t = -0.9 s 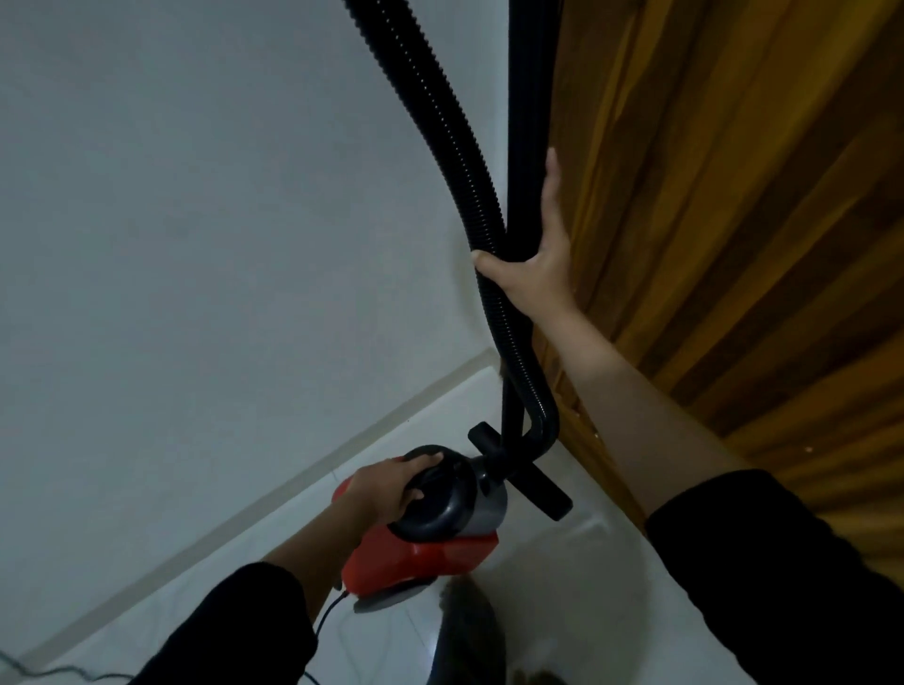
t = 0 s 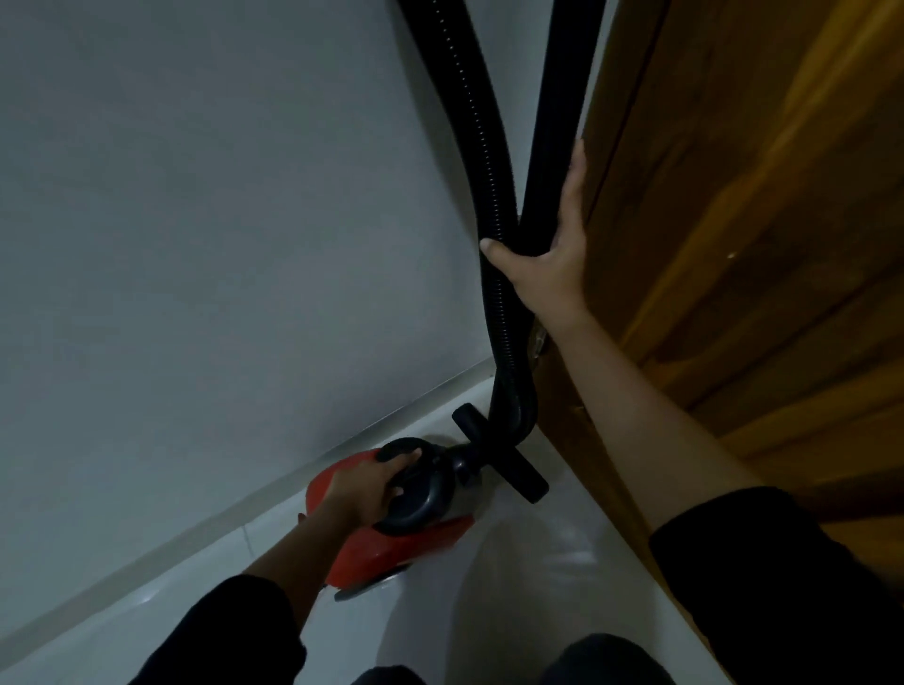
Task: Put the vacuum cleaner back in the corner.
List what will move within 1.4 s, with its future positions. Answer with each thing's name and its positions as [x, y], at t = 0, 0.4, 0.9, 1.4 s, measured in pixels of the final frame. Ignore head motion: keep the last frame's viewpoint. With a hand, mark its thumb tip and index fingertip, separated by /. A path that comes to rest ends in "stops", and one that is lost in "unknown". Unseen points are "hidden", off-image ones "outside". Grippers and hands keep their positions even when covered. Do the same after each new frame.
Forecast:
red and black vacuum cleaner with hose: [395, 508] [392, 480] [387, 467] [379, 459]
left hand: [400, 486]/[416, 443] [393, 465]/[402, 426] [426, 469]/[418, 420] [444, 453]/[418, 390]
right hand: [487, 243]/[573, 164] [476, 247]/[552, 188] [446, 259]/[552, 197] [434, 290]/[566, 217]

